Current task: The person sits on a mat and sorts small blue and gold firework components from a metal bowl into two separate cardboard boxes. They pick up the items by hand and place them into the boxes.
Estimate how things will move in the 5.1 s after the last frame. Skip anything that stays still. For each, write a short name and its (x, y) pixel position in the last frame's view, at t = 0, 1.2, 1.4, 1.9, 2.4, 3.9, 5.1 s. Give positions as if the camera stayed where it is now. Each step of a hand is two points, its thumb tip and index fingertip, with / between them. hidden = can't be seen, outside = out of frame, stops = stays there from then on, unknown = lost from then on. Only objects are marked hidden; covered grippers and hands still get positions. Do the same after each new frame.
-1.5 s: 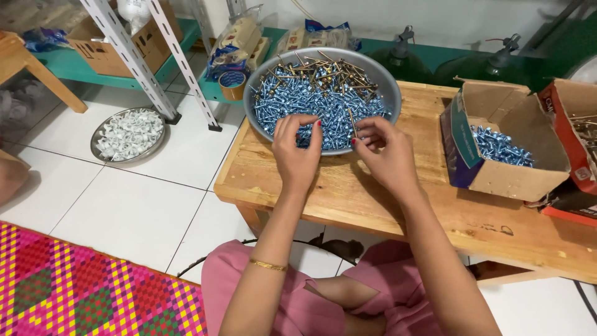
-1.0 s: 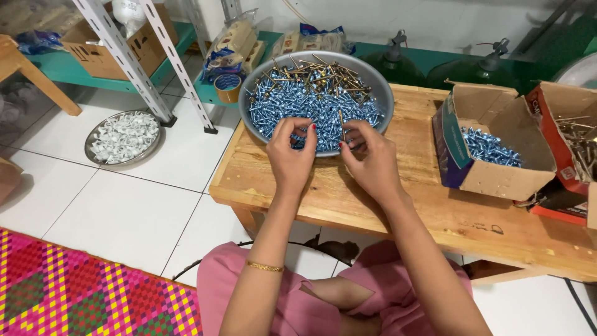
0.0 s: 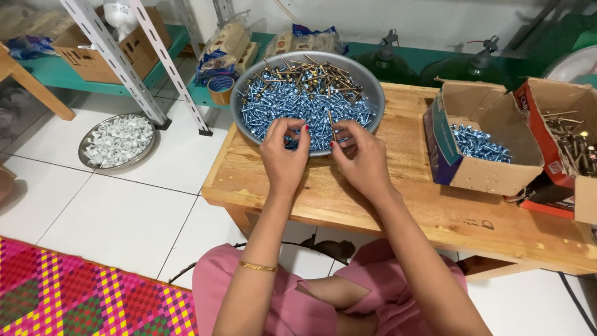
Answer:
long gold screw: (331, 125) outside outside outside hidden hidden hidden
small blue screw: (299, 130) (535, 135) hidden hidden hidden hidden hidden
left hand: (304, 128)/(305, 125) (530, 138)/(531, 134) (513, 142)/(514, 142) (516, 154)/(512, 150) (548, 148)/(548, 147) (288, 112)/(286, 113) (291, 127)/(283, 122)
right hand: (333, 146)/(332, 128) outside outside outside outside (318, 118)/(315, 113) (302, 107)/(295, 94)

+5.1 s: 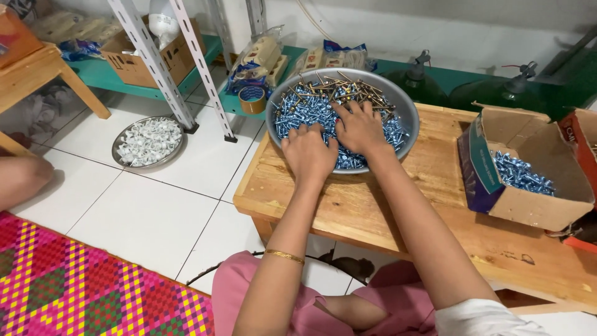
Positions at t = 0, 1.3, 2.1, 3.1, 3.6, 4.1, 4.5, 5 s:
long gold screw: hidden hidden (357, 101) (357, 148) (360, 152) (359, 141) (414, 140) (558, 147)
small blue screw: hidden hidden hidden hidden hidden (323, 124) (363, 134) (529, 147)
left hand: (330, 140)/(322, 134) (328, 140)/(323, 134) (330, 145)/(324, 136) (325, 136)/(328, 134) (316, 137)/(323, 127) (321, 135)/(325, 120) (362, 144)/(364, 131) (525, 159)/(530, 142)
right hand: (341, 121)/(334, 108) (337, 128)/(335, 109) (358, 106)/(360, 96) (372, 147)/(363, 150) (366, 156)/(365, 152) (369, 151)/(365, 146) (424, 155)/(422, 149) (567, 168)/(568, 161)

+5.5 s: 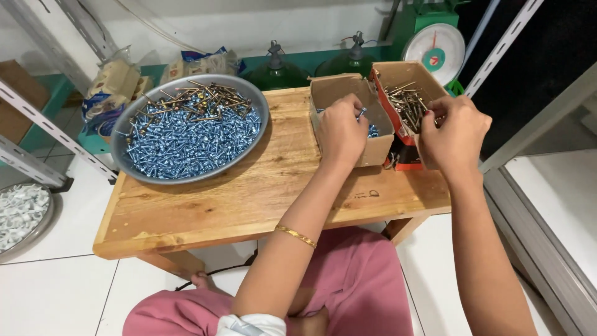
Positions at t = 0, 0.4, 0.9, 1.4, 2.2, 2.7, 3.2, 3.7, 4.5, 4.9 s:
left hand: (359, 118)/(360, 111) (353, 124)/(355, 112) (353, 128)/(357, 126) (367, 122)/(358, 124) (341, 146)/(342, 145) (259, 156)/(259, 147) (167, 150)/(168, 145) (183, 159)/(169, 146) (171, 158)/(175, 153) (170, 161)/(175, 160)
right hand: (433, 116)/(431, 112) (433, 119)/(432, 115) (430, 125)/(432, 132) (431, 125)/(436, 117) (369, 141)/(370, 140) (295, 148)/(293, 148) (216, 148)/(215, 144) (207, 138)/(204, 130) (209, 136)/(204, 126) (208, 138)/(200, 133)

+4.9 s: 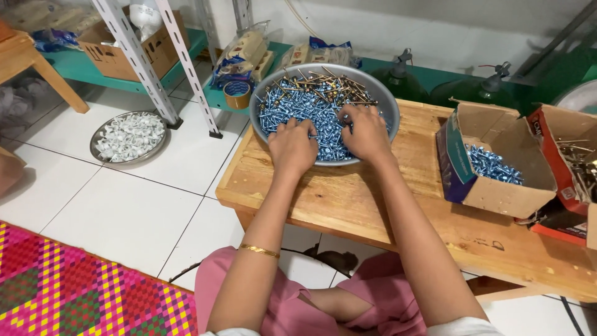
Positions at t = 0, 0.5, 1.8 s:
long gold screw: hidden (354, 118) (335, 122)
left hand: (310, 140)/(313, 140) (310, 139)/(311, 136) (305, 137)/(309, 127)

